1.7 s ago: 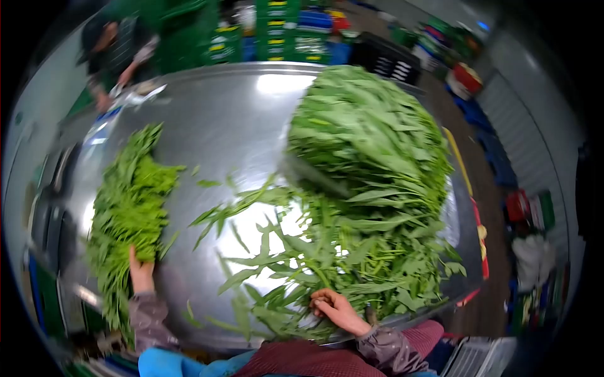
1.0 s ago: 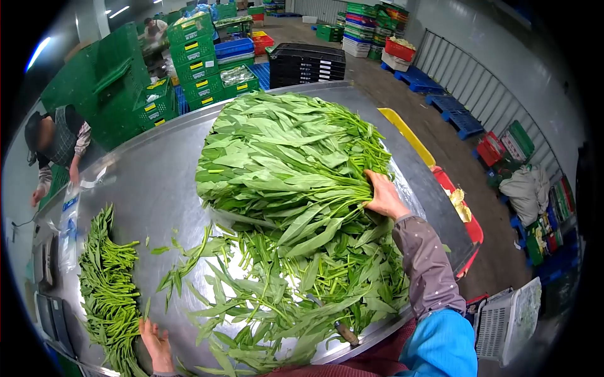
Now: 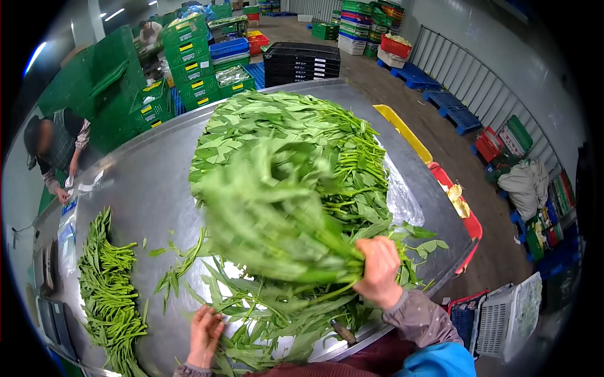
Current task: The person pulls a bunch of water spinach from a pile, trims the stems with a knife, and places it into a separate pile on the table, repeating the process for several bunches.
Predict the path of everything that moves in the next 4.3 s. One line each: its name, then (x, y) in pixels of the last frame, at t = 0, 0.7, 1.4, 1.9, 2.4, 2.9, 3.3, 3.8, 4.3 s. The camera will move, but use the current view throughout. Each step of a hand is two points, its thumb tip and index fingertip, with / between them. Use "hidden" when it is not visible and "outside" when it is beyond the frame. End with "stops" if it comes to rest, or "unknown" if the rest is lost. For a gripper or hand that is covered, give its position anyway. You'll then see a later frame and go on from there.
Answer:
water spinach bunch: (283, 226) (241, 303) (236, 329) (251, 333) (250, 336) (260, 330) (251, 336) (247, 338) (217, 344)
knife with wooden handle: (338, 328) (338, 328) (338, 328) (338, 329) (338, 330) (338, 331) (288, 323) (328, 311) hidden
heap of loose leaves and stem trimmings: (326, 297) (326, 297) (326, 297) (326, 297) (326, 297) (326, 297) (326, 297) (326, 297) (328, 284)
left hand: (210, 315)/(206, 307) (262, 363)/(267, 356) (261, 343)/(267, 304) (275, 339)/(282, 328) (259, 340)/(258, 311) (272, 329)/(275, 308) (272, 330)/(276, 311) (262, 329)/(259, 307) (226, 326)/(223, 309)
right hand: (346, 258)/(361, 246) (283, 328)/(268, 339) (334, 222)/(329, 215) (301, 325)/(300, 316) (333, 329)/(335, 318) (333, 335)/(336, 323) (295, 332)/(297, 322) (329, 315)/(331, 309) (272, 319)/(268, 315)

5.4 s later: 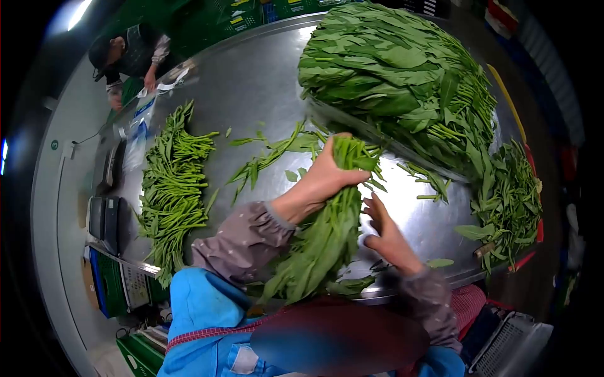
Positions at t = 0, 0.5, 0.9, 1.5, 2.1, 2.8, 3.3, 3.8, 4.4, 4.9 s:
water spinach bunch: (328, 221) (342, 229) (351, 214) (280, 214) (293, 201) (281, 210) (301, 207) (306, 225) (311, 243) (318, 229)
left hand: (370, 174)/(353, 140) (314, 220)/(310, 196) (346, 265)/(350, 232) (261, 226)/(281, 195) (266, 230)/(283, 199) (259, 226)/(276, 198) (263, 221)/(292, 197) (272, 228)/(303, 209) (280, 237)/(313, 222) (281, 241)/(281, 208)
right hand: (358, 236)/(371, 196) (362, 217)/(348, 209) (362, 211)/(356, 204) (395, 230)/(395, 221) (356, 249)/(357, 236) (446, 208)/(443, 212) (376, 209)/(387, 197) (423, 187)/(432, 176) (340, 210)/(333, 191) (395, 214)/(394, 187)

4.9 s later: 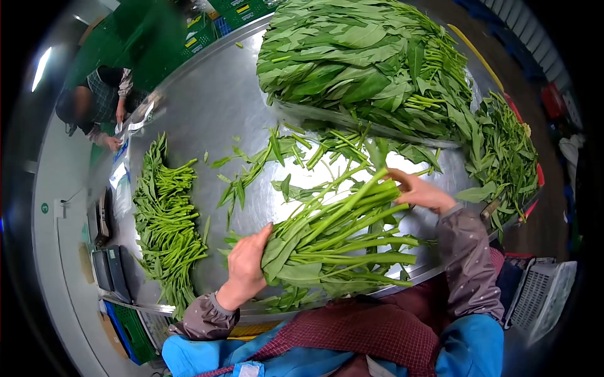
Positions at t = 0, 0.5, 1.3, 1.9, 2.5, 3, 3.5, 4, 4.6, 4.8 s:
water spinach bunch: (316, 236) (306, 215) (294, 208) (298, 210) (280, 202) (281, 212) (287, 217) (281, 227) (289, 227) (298, 227)
left hand: (280, 257)/(271, 225) (268, 246)/(255, 214) (265, 240)/(255, 209) (263, 238)/(258, 207) (258, 235)/(246, 206) (262, 250)/(253, 216) (267, 254)/(258, 219) (267, 260)/(268, 234) (273, 264)/(273, 241) (277, 264)/(278, 242)
right hand: (392, 200)/(384, 172) (444, 156)/(436, 154) (343, 216)/(334, 232) (328, 234)/(321, 243) (453, 186)/(434, 175) (429, 139)/(420, 150) (408, 154)/(401, 151) (439, 150)/(422, 148) (420, 144)/(414, 145) (397, 175)/(392, 160)

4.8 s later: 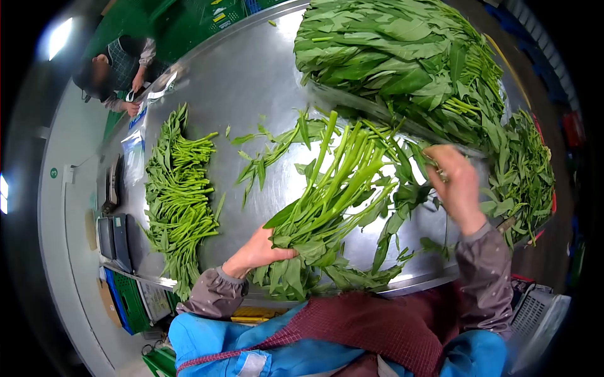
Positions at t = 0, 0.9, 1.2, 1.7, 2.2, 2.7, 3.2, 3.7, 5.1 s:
water spinach bunch: (321, 215) (335, 222) (327, 224) (319, 230) (302, 227) (307, 231) (312, 232) (322, 249) (339, 221)
left hand: (295, 251)/(298, 228) (312, 262)/(316, 230) (305, 265)/(312, 235) (293, 273)/(308, 242) (283, 257)/(312, 250) (284, 266)/(314, 255) (288, 268)/(314, 259) (301, 282)/(325, 266) (293, 175)/(298, 135)
right hand: (429, 176)/(428, 160) (370, 208)/(371, 202) (468, 152)/(473, 140) (430, 149)/(429, 150) (373, 199)/(367, 201) (361, 206)/(357, 211) (386, 184)/(382, 195) (333, 241)/(324, 230) (370, 286)/(363, 269)

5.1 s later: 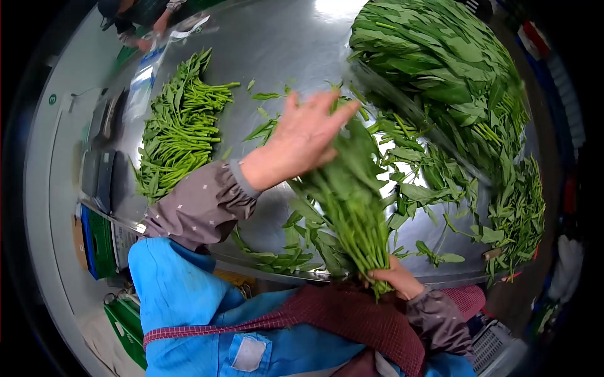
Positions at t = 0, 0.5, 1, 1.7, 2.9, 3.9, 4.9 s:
water spinach bunch: (351, 203) (363, 204) (354, 188) (349, 187) (357, 185) (369, 177) (365, 203)
left hand: (330, 143)/(353, 103) (372, 264)/(380, 252) (358, 234)/(367, 228) (361, 243)/(363, 228) (365, 243)/(374, 231) (383, 259)/(370, 227) (379, 252)/(380, 240)
right hand: (369, 275)/(362, 257) (365, 279)/(369, 254) (371, 240)/(361, 243) (370, 214)/(371, 206) (394, 231)/(396, 225) (373, 246)/(374, 229) (393, 239)/(376, 244)

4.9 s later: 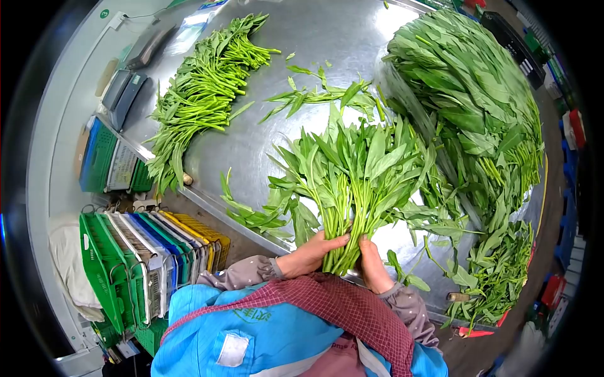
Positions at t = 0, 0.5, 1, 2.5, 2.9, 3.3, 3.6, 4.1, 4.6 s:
water spinach bunch: (351, 188) (349, 191) (349, 193) (341, 186) (311, 152) (173, 71) (195, 93) (227, 66) (227, 66)
left hand: (348, 237)/(353, 230) (355, 254)/(362, 236) (353, 246)/(357, 237) (292, 190)/(305, 174) (273, 152)/(293, 129) (205, 93)/(198, 78) (200, 94)/(194, 85) (208, 96)/(199, 98) (246, 109)/(237, 103)
right hand: (366, 232)/(349, 233) (361, 234)/(371, 230) (361, 263)/(358, 259) (367, 281)/(368, 281) (372, 279)/(375, 276) (373, 280)/(375, 279) (395, 269)/(391, 274) (539, 156)/(548, 144) (535, 147)/(540, 128)

